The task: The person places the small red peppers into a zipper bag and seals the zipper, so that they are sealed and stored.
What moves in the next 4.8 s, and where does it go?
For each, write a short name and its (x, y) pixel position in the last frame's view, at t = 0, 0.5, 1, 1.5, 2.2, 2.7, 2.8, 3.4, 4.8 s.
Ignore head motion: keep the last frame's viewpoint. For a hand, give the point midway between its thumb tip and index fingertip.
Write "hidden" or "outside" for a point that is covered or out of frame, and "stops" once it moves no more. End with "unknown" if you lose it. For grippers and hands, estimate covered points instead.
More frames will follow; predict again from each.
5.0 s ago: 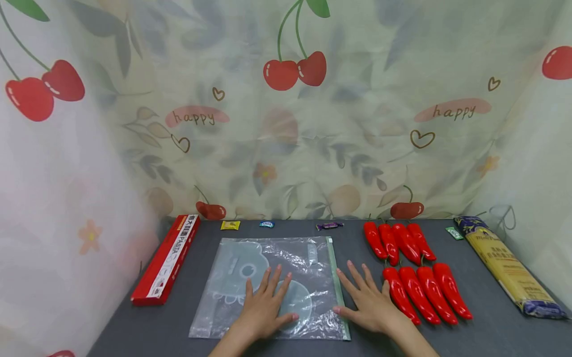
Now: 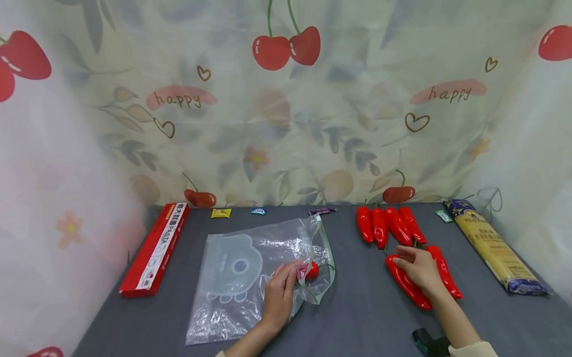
small red pepper: (407, 282) (391, 291) (353, 243) (304, 250) (303, 256) stops
small red pepper: (423, 274) (423, 274) (423, 274) (423, 274) (423, 274) (423, 274) (423, 274) (410, 279) (298, 242)
right hand: (390, 251) (379, 260) (368, 226) (326, 242) (369, 236) (419, 235) (416, 239) (391, 247) (321, 232)

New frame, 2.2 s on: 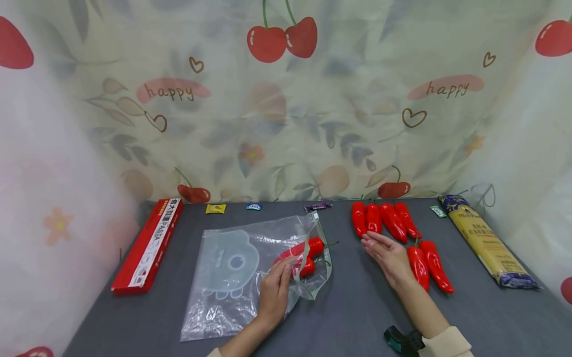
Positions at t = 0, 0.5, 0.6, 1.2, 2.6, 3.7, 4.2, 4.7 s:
small red pepper: (418, 268) (418, 268) (418, 268) (407, 278) (294, 240) (275, 235) stops
small red pepper: (435, 266) (435, 266) (435, 266) (435, 266) (435, 266) (435, 266) (434, 268) (391, 257)
right hand: (364, 233) (414, 231) (411, 235) (386, 243) (317, 228) (433, 231) (419, 241) (402, 238)

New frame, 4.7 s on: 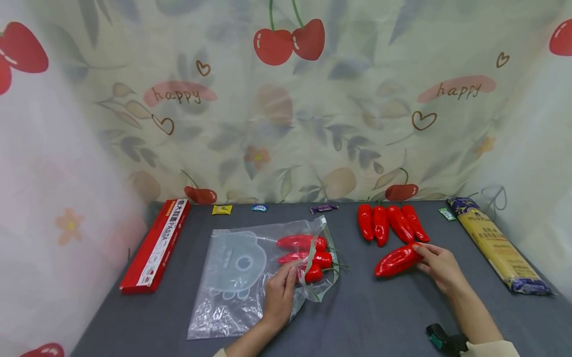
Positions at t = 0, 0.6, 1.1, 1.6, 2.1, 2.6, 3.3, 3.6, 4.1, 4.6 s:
small red pepper: (399, 261) (337, 245) (301, 248) (297, 249) (297, 249) (297, 249) (297, 249) (297, 249) hidden hidden
small red pepper: (366, 222) (366, 222) (366, 222) (366, 222) (366, 222) (352, 223) (348, 235) (342, 240) (305, 247) (279, 254)
right hand: (409, 241) (353, 237) (324, 238) (355, 216) (364, 200) (351, 209) (357, 215) (355, 225) (331, 234) (314, 238)

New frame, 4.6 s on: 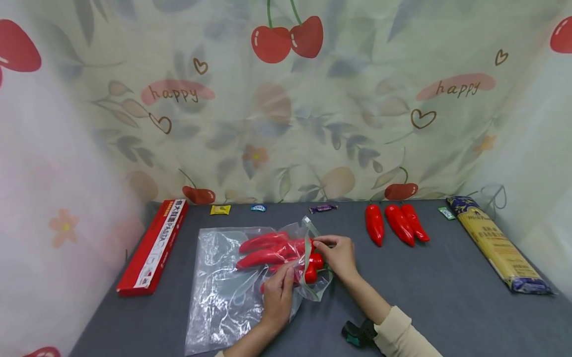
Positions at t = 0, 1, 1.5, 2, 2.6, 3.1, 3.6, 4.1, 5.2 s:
small red pepper: (374, 224) (374, 224) (371, 222) (364, 224) (338, 242) (330, 254) (307, 264) (292, 268) hidden
right hand: (313, 238) (359, 207) (372, 207) (366, 210) (349, 223) (351, 231) (326, 251) (315, 250) (395, 207)

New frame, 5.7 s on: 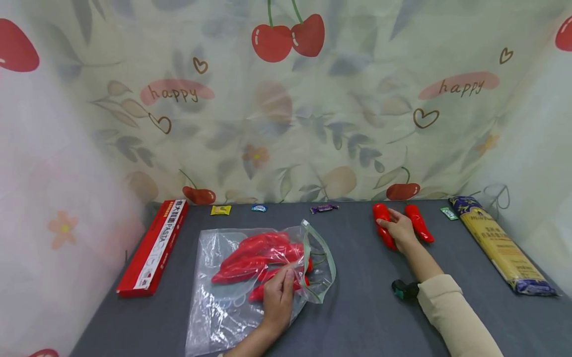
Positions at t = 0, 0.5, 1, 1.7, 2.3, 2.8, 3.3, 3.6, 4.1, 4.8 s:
small red pepper: (385, 226) (339, 236) (317, 250) (287, 258) (287, 258) (287, 258) (287, 258) (287, 258) hidden hidden
small red pepper: (418, 223) (418, 223) (418, 223) (418, 223) (418, 223) (413, 224) (390, 220) (353, 234) (327, 253) (297, 262)
right hand: (380, 212) (353, 222) (334, 232) (338, 226) (417, 201) (410, 212) (389, 204) (362, 217) (345, 231) (315, 254)

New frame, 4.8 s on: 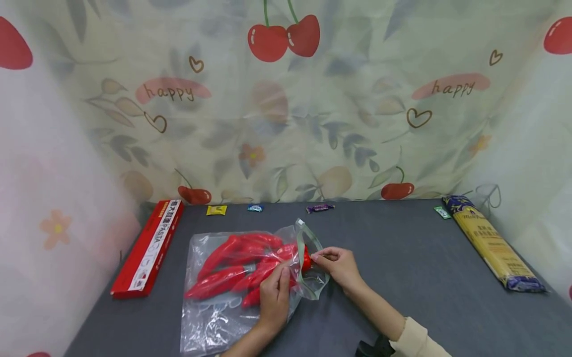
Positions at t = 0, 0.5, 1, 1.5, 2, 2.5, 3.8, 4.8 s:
clear zipper bag: (248, 284) (249, 284) (254, 282) (259, 278) (282, 266) (327, 210) (329, 215) hidden
left hand: (292, 261) (292, 262) (305, 264) (308, 237) (296, 189) (271, 147) (264, 154) unknown
right hand: (311, 253) (324, 244) (320, 249) (318, 249) (328, 217) (336, 142) (369, 146) unknown

